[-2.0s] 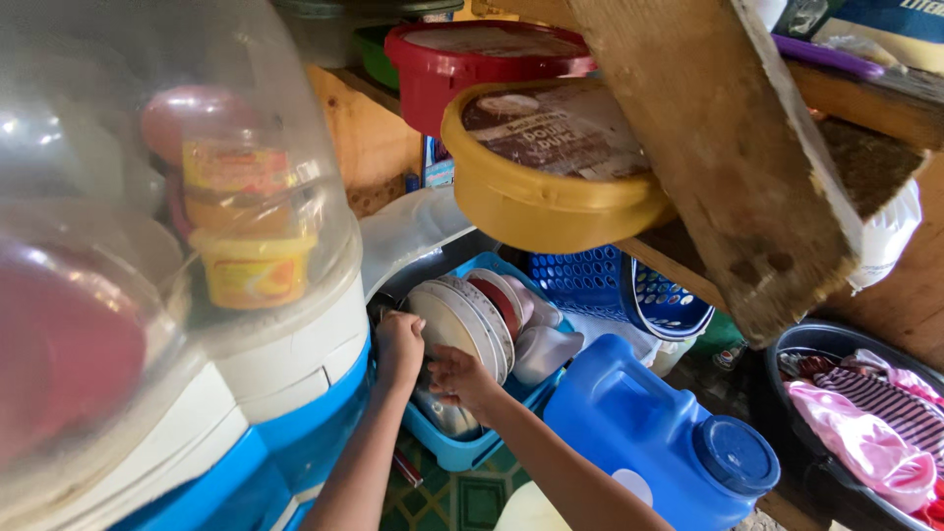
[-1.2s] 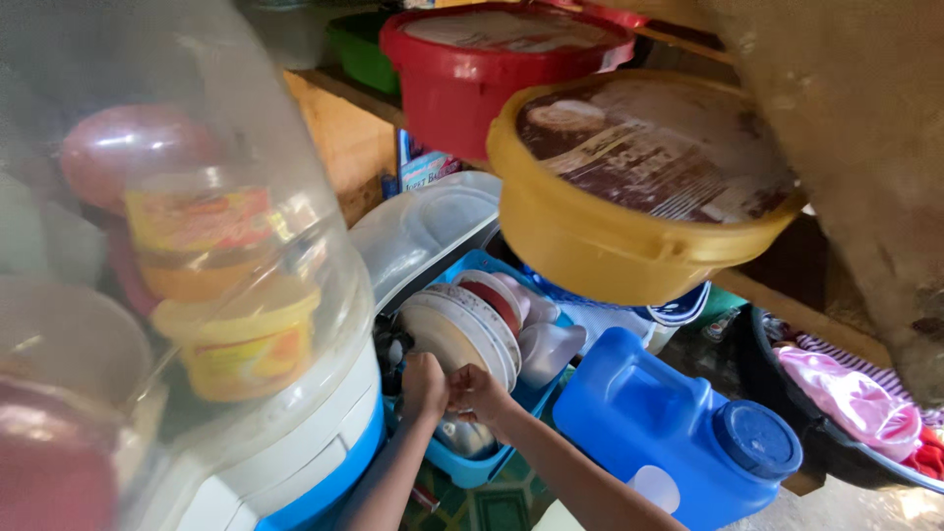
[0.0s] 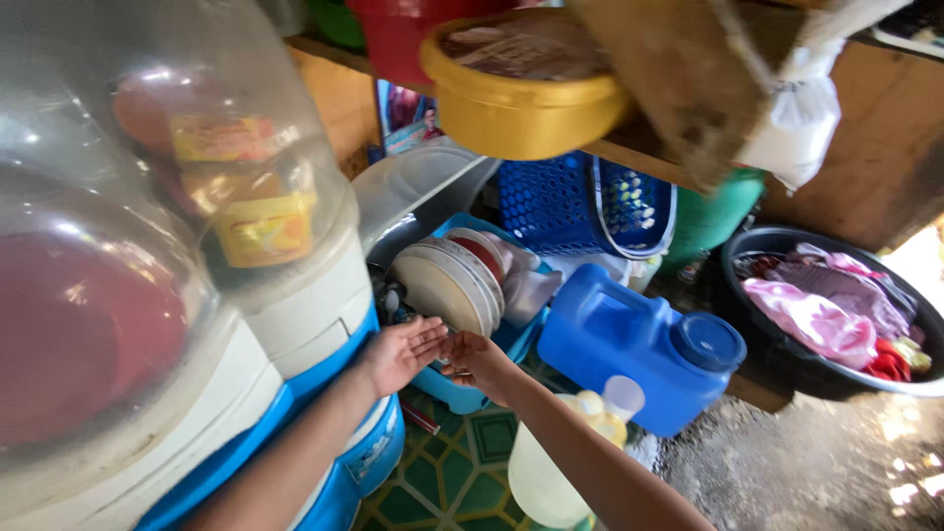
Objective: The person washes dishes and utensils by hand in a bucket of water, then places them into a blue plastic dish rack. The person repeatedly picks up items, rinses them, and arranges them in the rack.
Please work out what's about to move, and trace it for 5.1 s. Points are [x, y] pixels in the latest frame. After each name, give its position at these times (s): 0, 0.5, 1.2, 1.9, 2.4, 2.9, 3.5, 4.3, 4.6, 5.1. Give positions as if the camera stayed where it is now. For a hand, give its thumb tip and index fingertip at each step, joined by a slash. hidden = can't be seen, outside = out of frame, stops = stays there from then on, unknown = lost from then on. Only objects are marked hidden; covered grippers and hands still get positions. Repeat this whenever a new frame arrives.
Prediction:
left hand: [414, 319]/[433, 322] [441, 357]/[461, 371] [624, 398]/[641, 416] outside outside outside outside outside outside outside
right hand: [446, 356]/[443, 349] [478, 381]/[471, 366] [648, 425]/[634, 408] outside outside outside outside outside outside outside

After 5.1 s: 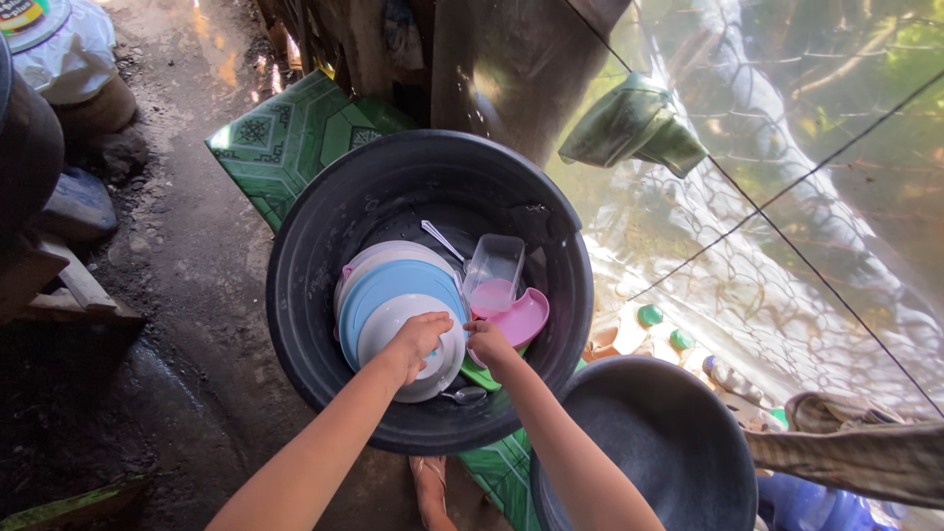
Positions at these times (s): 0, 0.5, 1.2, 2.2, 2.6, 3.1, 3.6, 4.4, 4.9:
metal spoon: [460, 289] [460, 294] [456, 305] [414, 323] [238, 395] outside outside outside hidden
left hand: [450, 323]/[450, 315] [449, 312]/[453, 311] [435, 323]/[440, 313] [374, 309]/[399, 320] [154, 391]/[207, 381] outside outside outside outside
right hand: [468, 345]/[464, 327] [456, 344]/[458, 331] [461, 334]/[471, 317] [412, 306]/[416, 305] [272, 349]/[275, 349] [42, 477]/[47, 477] outside outside unknown

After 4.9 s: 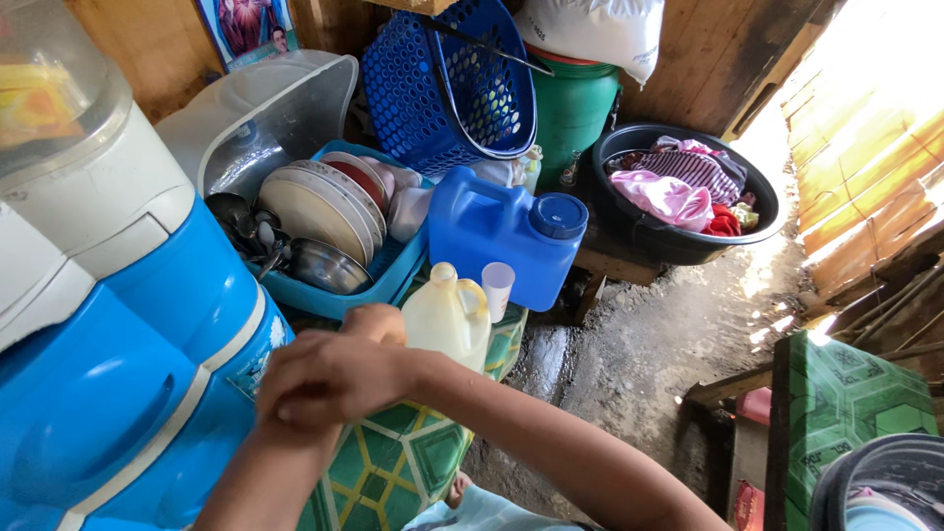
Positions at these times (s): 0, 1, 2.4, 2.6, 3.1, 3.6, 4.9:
left hand: [404, 334]/[389, 339] [398, 323]/[386, 325] [305, 190]/[305, 194] [298, 198]/[299, 204] [300, 235]/[304, 243] [274, 249]/[274, 258] [383, 271]/[379, 270]
right hand: [285, 422]/[262, 425] [330, 377]/[305, 391] [354, 276]/[344, 256] [344, 276]/[335, 261] [341, 277]/[332, 262] [336, 267]/[328, 253] [384, 269]/[368, 255]

